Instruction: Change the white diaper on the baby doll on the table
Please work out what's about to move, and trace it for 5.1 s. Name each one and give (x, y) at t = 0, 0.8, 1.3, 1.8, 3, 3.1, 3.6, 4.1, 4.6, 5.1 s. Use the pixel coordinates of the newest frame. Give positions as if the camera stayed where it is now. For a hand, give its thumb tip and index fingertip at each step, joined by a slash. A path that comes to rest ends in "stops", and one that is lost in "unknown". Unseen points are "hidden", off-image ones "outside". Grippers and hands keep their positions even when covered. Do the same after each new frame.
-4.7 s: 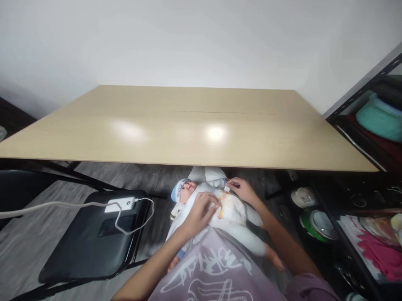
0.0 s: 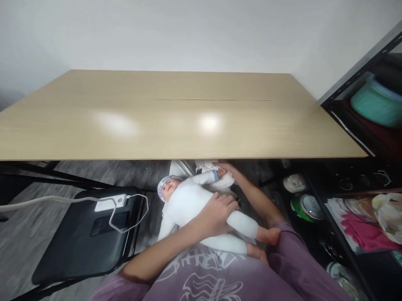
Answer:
baby doll in white outfit: (200, 209) (198, 209) (199, 209) (198, 208) (200, 224) (206, 223) (222, 186) (216, 164) (212, 139) (208, 117)

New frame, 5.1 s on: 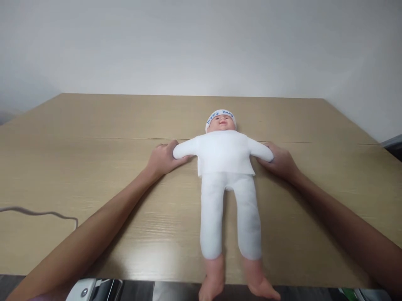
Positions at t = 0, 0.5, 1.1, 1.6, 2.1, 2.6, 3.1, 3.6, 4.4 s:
baby doll in white outfit: (226, 167) (223, 138) (225, 133) stops
left hand: (192, 156)/(178, 151) (193, 133)/(183, 126) (185, 137)/(179, 127) (176, 136)/(173, 135) (172, 133)/(172, 135) (171, 132)/(171, 135) (170, 136)/(171, 135) (176, 140)/(175, 135) (177, 133)/(173, 135)
right hand: (258, 157)/(260, 151) (248, 136)/(255, 130) (257, 138)/(259, 128) (273, 138)/(267, 135) (272, 139)/(268, 137) (272, 138)/(268, 137) (274, 149)/(276, 141) (268, 161)/(271, 152) (264, 164)/(267, 155)

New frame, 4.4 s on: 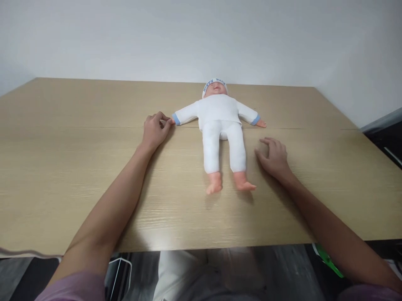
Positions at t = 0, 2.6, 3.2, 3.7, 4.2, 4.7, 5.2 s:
white diaper: (237, 269) (237, 269) (237, 269) (245, 278) outside (249, 282) (239, 247)

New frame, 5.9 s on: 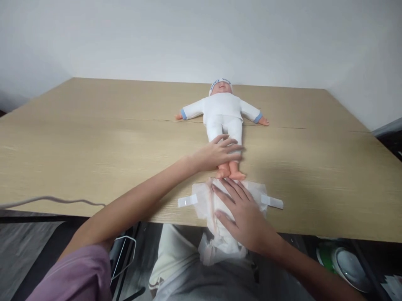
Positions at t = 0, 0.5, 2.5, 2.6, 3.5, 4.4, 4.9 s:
baby doll in white outfit: (223, 117) (222, 105) (222, 111) (221, 112) (220, 114) (220, 127) (220, 127)
white diaper: (225, 217) (228, 207) (221, 152) (221, 152) (221, 152) (224, 136) (221, 120)
left hand: (224, 163)/(239, 165) (236, 133)/(251, 123) (218, 146)/(221, 133) (206, 153)/(210, 140) (189, 155)/(206, 152) (209, 133)/(209, 130) (212, 101)/(208, 103)
right hand: (218, 212)/(211, 188) (215, 190)/(209, 171) unknown

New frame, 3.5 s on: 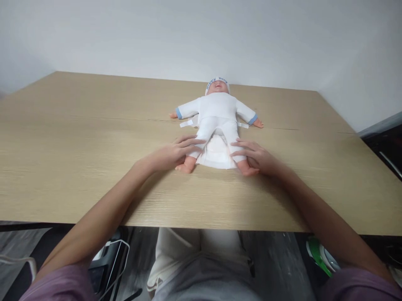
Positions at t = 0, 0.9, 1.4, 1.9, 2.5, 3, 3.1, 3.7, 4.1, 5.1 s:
baby doll in white outfit: (218, 115) (218, 130) stops
white diaper: (217, 152) (222, 137) (218, 121) (218, 137) (218, 142) (218, 142) (219, 142) (218, 150) (217, 151) (218, 147)
left hand: (187, 157)/(204, 154) (207, 135)/(207, 131) (210, 102)/(205, 104) (207, 116)/(209, 119) (200, 119)/(205, 127) (204, 126)/(202, 124) (203, 126)/(201, 124) (242, 129)/(238, 127) (244, 146)/(238, 132) (235, 139)/(242, 114)
right hand: (244, 157)/(233, 158) (239, 136)/(236, 141) (228, 102)/(230, 109) unknown

